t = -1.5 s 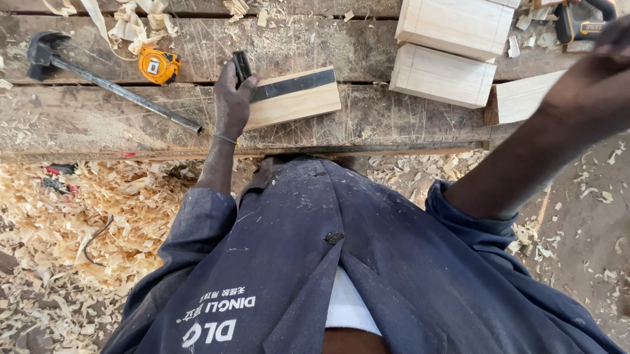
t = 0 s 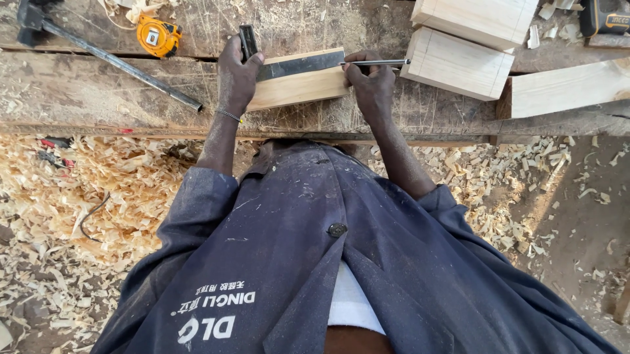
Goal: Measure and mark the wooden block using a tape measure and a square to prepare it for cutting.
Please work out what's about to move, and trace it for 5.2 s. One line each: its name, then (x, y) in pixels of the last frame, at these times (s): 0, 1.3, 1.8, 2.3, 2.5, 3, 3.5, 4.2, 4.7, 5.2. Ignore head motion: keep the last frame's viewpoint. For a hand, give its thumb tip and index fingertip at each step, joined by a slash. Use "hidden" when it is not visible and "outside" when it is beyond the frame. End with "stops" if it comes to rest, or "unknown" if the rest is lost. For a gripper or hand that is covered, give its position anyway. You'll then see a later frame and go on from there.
steel try square with black handle: (285, 68) (288, 67) (288, 67) (287, 66) (287, 67) (274, 33) (265, 30) stops
yellow tape measure: (157, 36) (157, 36) (157, 36) (157, 36) (157, 36) (157, 36) (159, 29) (288, 97) (266, 103) (229, 101)
silver marking pen: (376, 63) (373, 62) (372, 61) (374, 58) (373, 66) (374, 74) (309, 88) (319, 102) (340, 110) (356, 63)
left hand: (261, 52)/(235, 35) (262, 52)/(235, 35) (262, 51)/(236, 34) (262, 53)/(236, 35) (261, 51)/(258, 43) (243, 28)/(242, 21) (185, 36)/(165, 17) (308, 111)/(303, 78) (279, 116)/(276, 104) (242, 80)/(246, 82)
right hand: (348, 65)/(345, 63) (348, 69)/(342, 68) (347, 67)/(342, 67) (348, 68)/(344, 69) (364, 54)/(356, 49) (363, 61)/(361, 51) (315, 92)/(294, 70) (296, 96)/(296, 79) (316, 111)/(316, 96) (346, 47)/(343, 50)

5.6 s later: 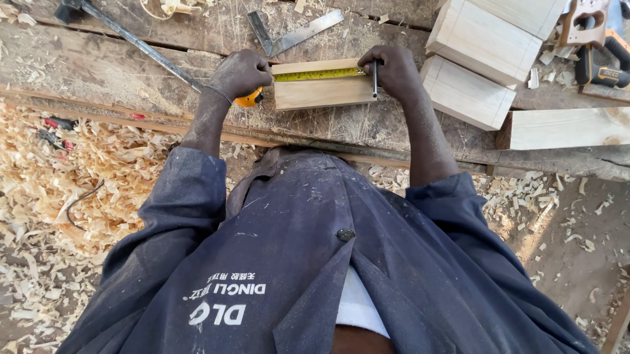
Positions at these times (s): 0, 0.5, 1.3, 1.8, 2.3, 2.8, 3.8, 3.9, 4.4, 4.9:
silver marking pen: (375, 79) (382, 87) (383, 89) (383, 90) (382, 91) (381, 90) (389, 78) (391, 71) (323, 75) (320, 77)
right hand: (365, 67)/(360, 64) (375, 70)/(367, 69) (375, 73)/(367, 71) (375, 74)/(366, 71) (375, 75)/(366, 72) (374, 75)/(367, 70) (383, 62)/(376, 52) (375, 58)/(372, 43) (299, 78)/(296, 77) (299, 79)/(295, 79)

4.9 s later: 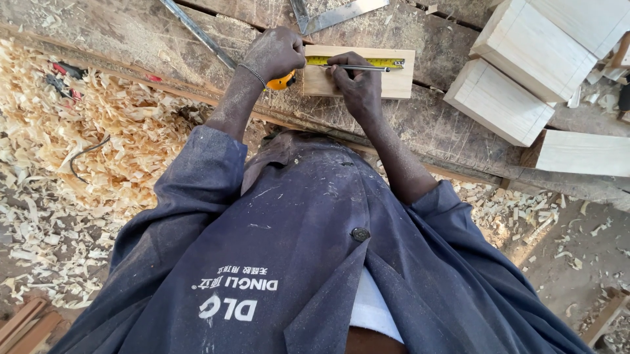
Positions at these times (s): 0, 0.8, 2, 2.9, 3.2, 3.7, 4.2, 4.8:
steel try square with black handle: (331, 18) (331, 18) (334, 19) (398, 73) stops
yellow tape measure: (281, 80) (281, 79) (258, 32) stops
silver marking pen: (356, 67) (356, 67) (398, 105) (413, 98) (412, 97) (413, 98) (414, 97) (418, 97)
left hand: (293, 61)/(293, 65) (292, 62)/(292, 67) outside (380, 121)/(397, 82) (366, 119)/(402, 77) stops
right hand: (334, 66)/(330, 64) (334, 64)/(327, 66) (379, 99)/(364, 103) (397, 105)/(389, 108) (397, 104)/(389, 107) (399, 105)/(391, 101) (400, 104)/(391, 101) (403, 102)/(395, 108)

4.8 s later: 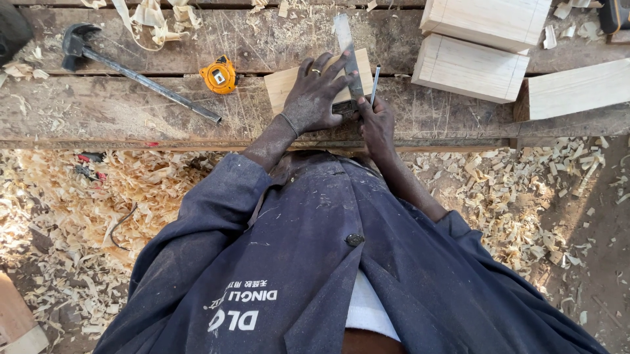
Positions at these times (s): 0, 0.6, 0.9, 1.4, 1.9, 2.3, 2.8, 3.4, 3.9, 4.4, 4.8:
steel try square with black handle: (352, 73) (353, 71) (353, 72) (353, 73) (352, 71) (353, 72) (351, 71) (353, 72) (350, 72) (369, 70) (388, 71)
silver marking pen: (374, 88) (375, 87) (376, 88) (399, 84) (400, 68) (400, 73) (393, 64) (402, 93) (396, 79) (387, 92) (404, 99)
left hand: (340, 119)/(356, 73) (339, 118)/(356, 74) (340, 118)/(356, 73) (339, 121)/(354, 76) (339, 121)/(355, 72) (339, 120)/(353, 75) (339, 119)/(353, 71) (343, 119)/(354, 74) (337, 118)/(352, 73) (359, 118)/(346, 58) (346, 101)/(343, 79)
right hand: (362, 97)/(357, 104) (361, 96)/(356, 101) (362, 97)/(357, 101) (386, 91)/(374, 98) (390, 59)/(377, 65) (388, 68)/(377, 79) (373, 54)/(366, 57) (382, 90)/(376, 96) (380, 73)/(371, 78) (376, 101)/(369, 106) (393, 107)/(384, 112)

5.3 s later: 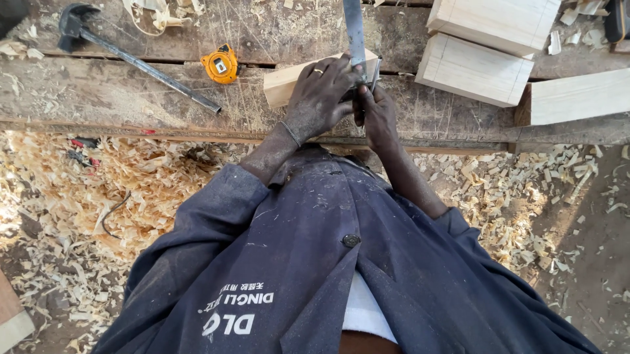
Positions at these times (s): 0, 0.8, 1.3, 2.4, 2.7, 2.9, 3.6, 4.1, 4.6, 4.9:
pale wooden block: (321, 79) (321, 78) (322, 78) (317, 69) (318, 68) (317, 66) (319, 66) (322, 77) (304, 59) (300, 66)
steel try square with black handle: (358, 55) (359, 53) (359, 53) (354, 43) (354, 42) (353, 40) (355, 42) (363, 62) (368, 55) (352, 49)
silver marking pen: (375, 79) (382, 78) (381, 78) (386, 73) (387, 73) (395, 83) (383, 88) (374, 117) (378, 112) (367, 104)
left hand: (356, 103)/(361, 65) (340, 102)/(362, 68) (339, 101)/(362, 67) (345, 76)/(357, 53) (349, 75)/(355, 51) (338, 81)/(355, 48) (338, 83)/(356, 48) (336, 89)/(326, 45) (319, 70)/(315, 41) (325, 69)/(317, 25)
right hand: (364, 87)/(356, 98) (368, 86)/(365, 88) (368, 84)/(363, 85) (378, 63)/(375, 64) (381, 62)/(375, 66) (392, 72)/(386, 76) (376, 68)/(361, 78) (368, 94)/(348, 89) (375, 92)/(360, 91) (361, 81)/(354, 88)

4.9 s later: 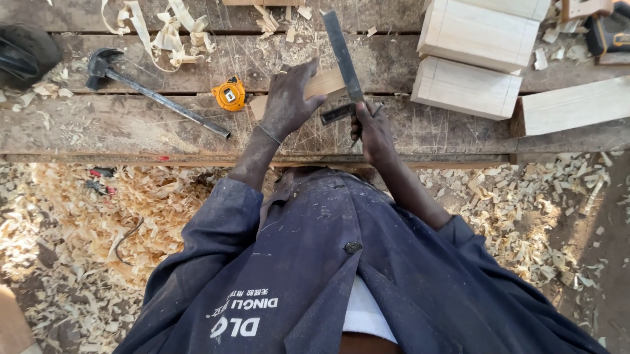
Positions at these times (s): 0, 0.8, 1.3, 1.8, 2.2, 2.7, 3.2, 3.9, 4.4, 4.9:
pale wooden block: (303, 94) (304, 93) (305, 94) (305, 94) (305, 94) (304, 95) (303, 96) (306, 98) (317, 119) (313, 106)
steel try square with black handle: (349, 77) (333, 70) (333, 69) (332, 68) (332, 68) (331, 69) (330, 68) (333, 71) (373, 97) (344, 98)
silver marking pen: (367, 125) (364, 121) (370, 118) (371, 83) (373, 107) (374, 103) (352, 31) (363, 99) (401, 134) (371, 124)
left hand: (326, 96)/(317, 58) (333, 109)/(339, 80) (333, 109)/(339, 82) (332, 107)/(338, 86) (331, 106)/(339, 86) (330, 107)/(336, 86) (331, 109)/(338, 86) (334, 109)/(338, 85) (328, 137)/(338, 96) (350, 136)/(337, 77)
right hand: (360, 105)/(354, 112) (362, 96)/(346, 107) (374, 94)/(353, 101) (365, 75)/(366, 77) (368, 100)/(365, 102) (365, 99)/(366, 103) (347, 22)/(344, 19) (349, 96)/(340, 115) (389, 123)/(383, 132) (356, 122)/(351, 134)

